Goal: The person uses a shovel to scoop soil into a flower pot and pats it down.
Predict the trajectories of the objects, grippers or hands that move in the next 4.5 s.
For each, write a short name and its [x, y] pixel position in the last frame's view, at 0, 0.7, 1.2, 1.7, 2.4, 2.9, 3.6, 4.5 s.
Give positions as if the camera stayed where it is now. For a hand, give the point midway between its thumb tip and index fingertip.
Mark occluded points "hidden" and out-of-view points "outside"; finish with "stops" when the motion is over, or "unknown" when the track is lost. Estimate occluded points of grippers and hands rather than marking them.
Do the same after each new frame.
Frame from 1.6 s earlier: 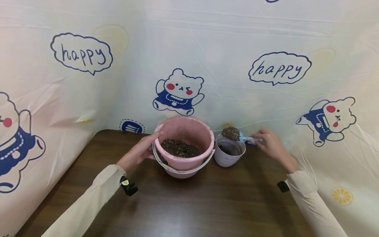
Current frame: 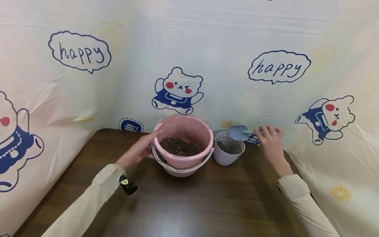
small light blue shovel: [248, 134] [241, 125] [226, 121] [211, 124] [194, 133] [185, 137] [180, 143] [181, 146]
right hand: [254, 132] [246, 127] [232, 124] [215, 124] [197, 127] [187, 131] [181, 139] [181, 144]

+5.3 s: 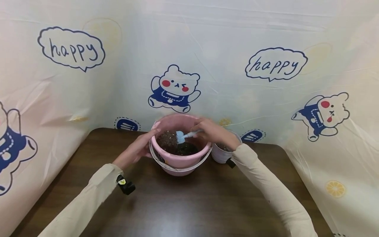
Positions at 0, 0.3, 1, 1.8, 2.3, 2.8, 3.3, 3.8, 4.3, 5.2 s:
small light blue shovel: [184, 136] [184, 135] [188, 129] [195, 126] [202, 124] [212, 122] [226, 123] [239, 130] [246, 133] [247, 129]
right hand: [186, 135] [187, 134] [190, 129] [199, 127] [206, 126] [216, 125] [230, 125] [242, 132] [249, 132] [251, 125]

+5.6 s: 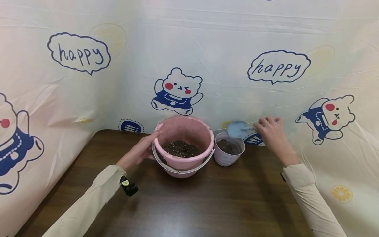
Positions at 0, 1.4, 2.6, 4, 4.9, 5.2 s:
small light blue shovel: [248, 128] [207, 125] [196, 148] [186, 151] [186, 143] [186, 141]
right hand: [250, 127] [210, 122] [191, 141] [184, 146] [184, 141] [184, 140]

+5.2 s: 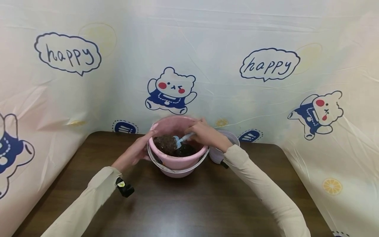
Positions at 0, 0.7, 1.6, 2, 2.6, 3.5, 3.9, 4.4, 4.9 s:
small light blue shovel: [181, 141] [187, 133] [193, 129] [197, 126] [206, 125] [227, 124] [237, 130] [240, 135] [242, 134]
right hand: [179, 140] [189, 133] [195, 130] [199, 128] [207, 125] [230, 125] [239, 131] [241, 135] [245, 132]

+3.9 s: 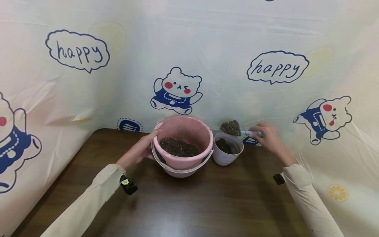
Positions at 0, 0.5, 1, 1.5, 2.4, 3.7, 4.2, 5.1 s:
small light blue shovel: [242, 132] [244, 137] [247, 136] [249, 131] [246, 128] [212, 124] [203, 127] [188, 136]
right hand: [244, 133] [246, 137] [250, 134] [254, 128] [251, 127] [214, 121] [204, 123] [187, 127]

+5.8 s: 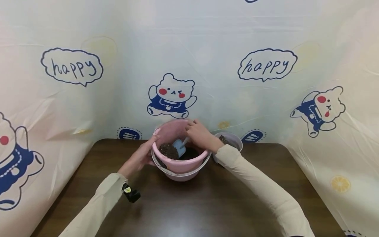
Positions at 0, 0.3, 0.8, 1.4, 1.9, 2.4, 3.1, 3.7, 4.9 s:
small light blue shovel: [182, 145] [183, 145] [182, 147] [179, 149] [179, 147] [182, 143] [187, 137] [194, 132] [219, 124]
right hand: [181, 139] [181, 141] [181, 143] [179, 144] [177, 143] [182, 139] [189, 134] [196, 130] [222, 123]

